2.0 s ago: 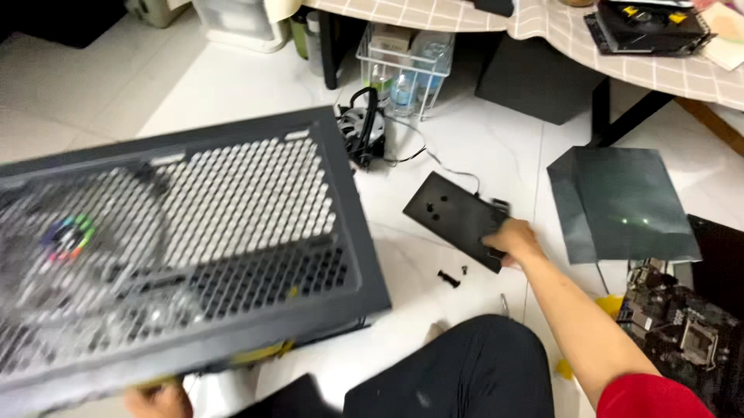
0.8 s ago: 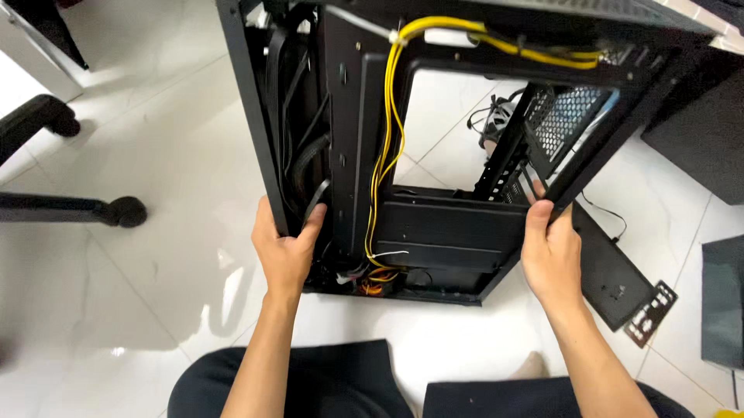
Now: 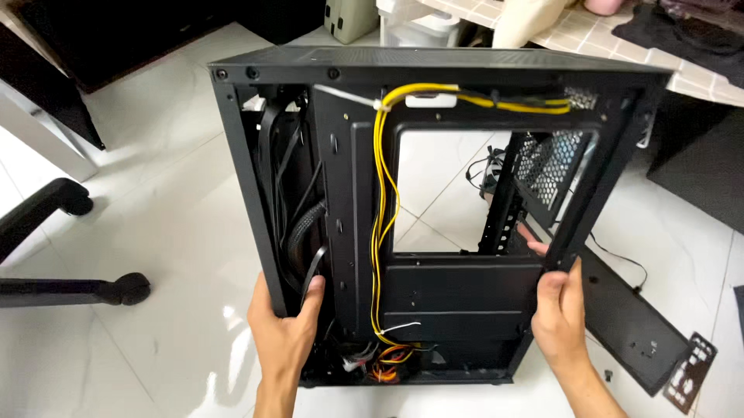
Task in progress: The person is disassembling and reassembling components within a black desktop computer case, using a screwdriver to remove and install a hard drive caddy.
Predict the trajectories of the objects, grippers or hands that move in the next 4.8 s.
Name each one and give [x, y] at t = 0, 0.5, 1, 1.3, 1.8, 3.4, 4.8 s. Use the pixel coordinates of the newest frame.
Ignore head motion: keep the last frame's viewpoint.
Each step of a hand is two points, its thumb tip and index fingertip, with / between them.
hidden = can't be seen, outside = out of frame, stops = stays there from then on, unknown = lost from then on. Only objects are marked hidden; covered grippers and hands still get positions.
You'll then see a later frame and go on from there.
black computer case: [424, 221] [410, 255] [410, 278] [414, 287] [412, 298] stops
orange, red and yellow cable bundle: [392, 362] [392, 362] [392, 362] [392, 362] [392, 362] [392, 362] [413, 412]
left hand: [317, 277]/[300, 259] [318, 287]/[307, 292] [336, 292]/[323, 298] [338, 291]/[323, 292] [340, 301]/[315, 300] [339, 336]/[331, 318] outside
right hand: [563, 274]/[539, 241] [551, 242]/[544, 266] [526, 252]/[523, 282] [515, 249]/[505, 272] [502, 247]/[491, 266] unknown

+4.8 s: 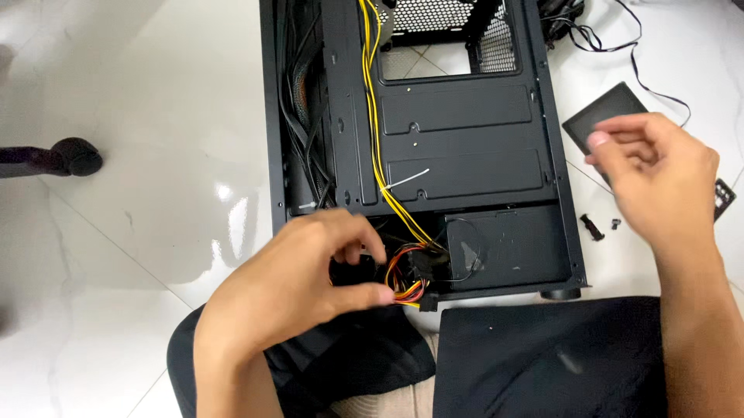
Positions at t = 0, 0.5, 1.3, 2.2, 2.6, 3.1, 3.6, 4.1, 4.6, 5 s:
black computer case: [416, 151] [416, 151] [427, 162] [410, 126] stops
black-handled screwdriver: hidden hidden hidden hidden [558, 261] [541, 257] [533, 274] [465, 309] [422, 288] [416, 288]
orange, red and yellow cable bundle: [409, 276] [407, 275] [398, 278] [388, 203] [391, 190] [384, 187] [385, 185] [394, 191] stops
left hand: [392, 301]/[384, 284] [357, 276]/[365, 224] [403, 325]/[365, 282] [402, 226]/[364, 228] [403, 202]/[363, 211] [402, 199]/[363, 210] [403, 197]/[365, 208] [389, 276]/[372, 283] [415, 258]/[407, 233] [410, 249]/[402, 227]
right hand: [592, 147]/[594, 139] [562, 151]/[565, 144] [544, 245]/[578, 202] [535, 219]/[586, 173] [607, 264]/[613, 246] [541, 274]/[551, 261] [541, 292]/[521, 278] [478, 321]/[460, 312] [431, 297]/[412, 296] [423, 296]/[410, 299]

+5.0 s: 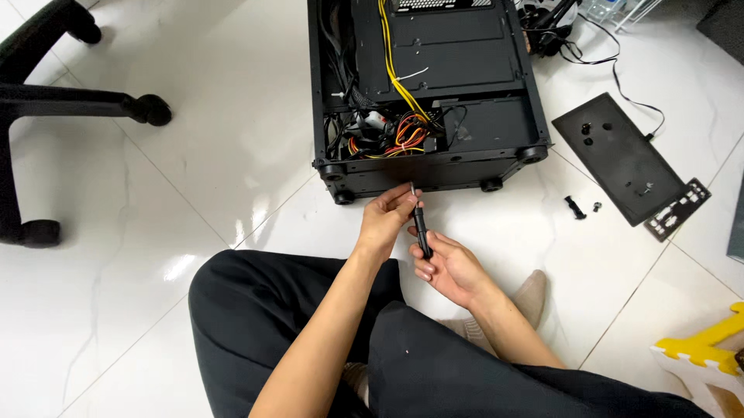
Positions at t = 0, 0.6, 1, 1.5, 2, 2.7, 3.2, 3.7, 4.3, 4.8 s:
black-handled screwdriver: [420, 222] [420, 222] [420, 221] [416, 220] [411, 221] [413, 220] [416, 222] [417, 219] [418, 221] [429, 247]
left hand: [418, 198]/[412, 185] [416, 199]/[412, 185] [416, 198]/[412, 184] [416, 196]/[411, 184] [414, 196]/[410, 183] [413, 194]/[412, 184] [417, 188]/[415, 182] [415, 186]/[417, 184] stops
right hand: [426, 233]/[414, 236] [427, 233]/[424, 239] [426, 232]/[424, 238] [420, 232]/[411, 234] [422, 229]/[408, 234] [418, 218]/[408, 228] [428, 227]/[404, 233] [420, 230]/[414, 234] [422, 226]/[418, 229] [433, 260]/[430, 252]

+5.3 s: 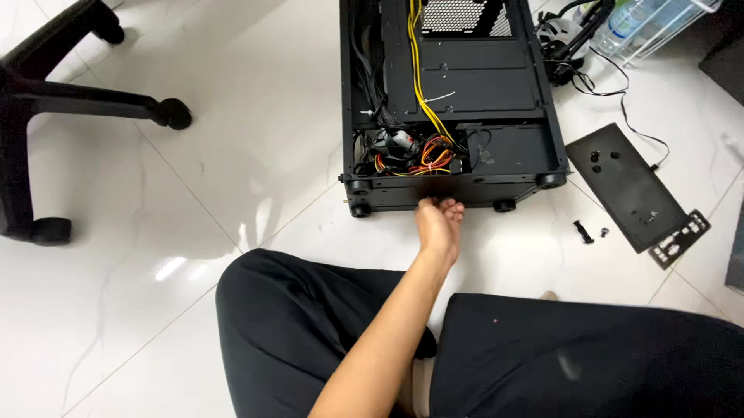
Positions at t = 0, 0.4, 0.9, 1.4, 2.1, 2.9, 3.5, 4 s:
black-handled screwdriver: [499, 228] [568, 184] [512, 235] [391, 249] [372, 242] [375, 237] [367, 238] [375, 235]
left hand: [433, 201]/[441, 197] [425, 203]/[434, 203] [420, 199]/[435, 200] [347, 212]/[358, 212] [363, 215]/[362, 208] [368, 208]/[366, 207] stops
right hand: [707, 236]/[719, 234] [586, 201]/[549, 198] [528, 246]/[501, 240] [399, 255]/[387, 254] [377, 245]/[369, 249] [370, 240]/[367, 242] [367, 241]/[363, 243] [371, 234]/[371, 234]

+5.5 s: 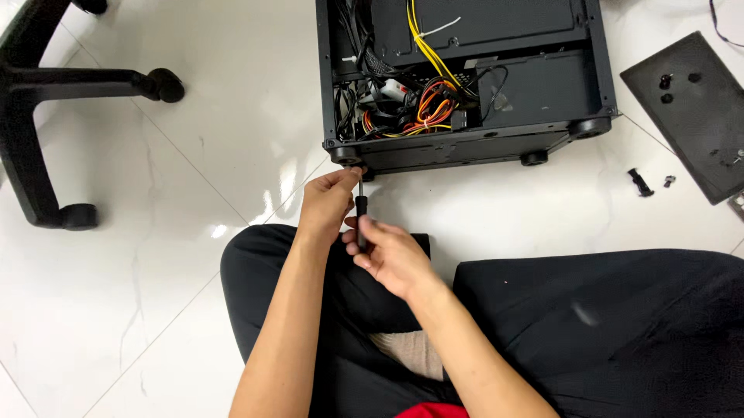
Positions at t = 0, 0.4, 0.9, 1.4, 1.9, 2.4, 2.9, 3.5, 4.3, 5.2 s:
black-handled screwdriver: [362, 210] [363, 212] [364, 210] [364, 211] [366, 210] [369, 210] [371, 211] [377, 214] [442, 216] [442, 216]
left hand: [359, 171]/[364, 173] [357, 171]/[363, 172] [367, 174]/[366, 176] [366, 169]/[370, 175] [363, 171]/[371, 176] [365, 170]/[371, 175] [363, 168]/[373, 172] [366, 167]/[368, 174] [547, 199]/[553, 199] [566, 228]/[579, 225]
right hand: [358, 219]/[349, 226] [363, 218]/[358, 223] [352, 228]/[368, 226] [357, 233]/[364, 222] [363, 228]/[364, 223] [363, 227]/[366, 218] [359, 223]/[373, 215] [386, 216]/[383, 212] [558, 168]/[510, 175] [734, 181]/[717, 168]

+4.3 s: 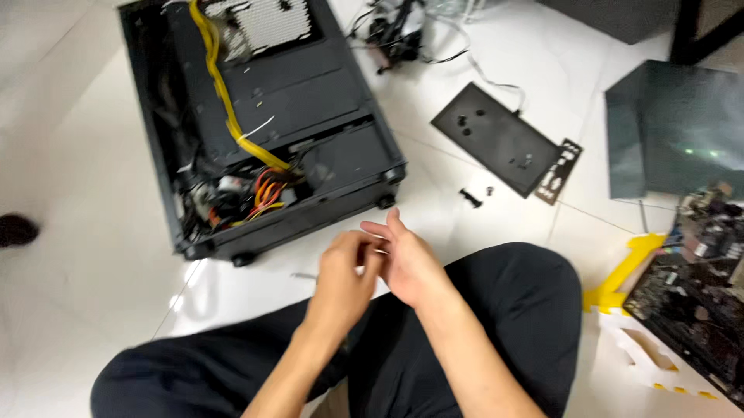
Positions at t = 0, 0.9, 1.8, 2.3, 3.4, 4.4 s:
black computer case: [265, 122] [265, 122] [256, 107] [273, 106] [261, 110] [261, 110]
white fan hub with black cables: [232, 185] [232, 185] [232, 185] [232, 185] [230, 192] [238, 132]
left hand: [373, 244]/[381, 242] [391, 264]/[402, 258] [233, 224]/[220, 223] [191, 220]/[148, 186] [128, 223]/[129, 198] [176, 211]/[168, 193]
right hand: [391, 212]/[363, 226] [534, 181]/[522, 175] [364, 114]/[377, 102] [371, 118]/[388, 135] [235, 202]/[218, 182] [181, 98]/[171, 84]

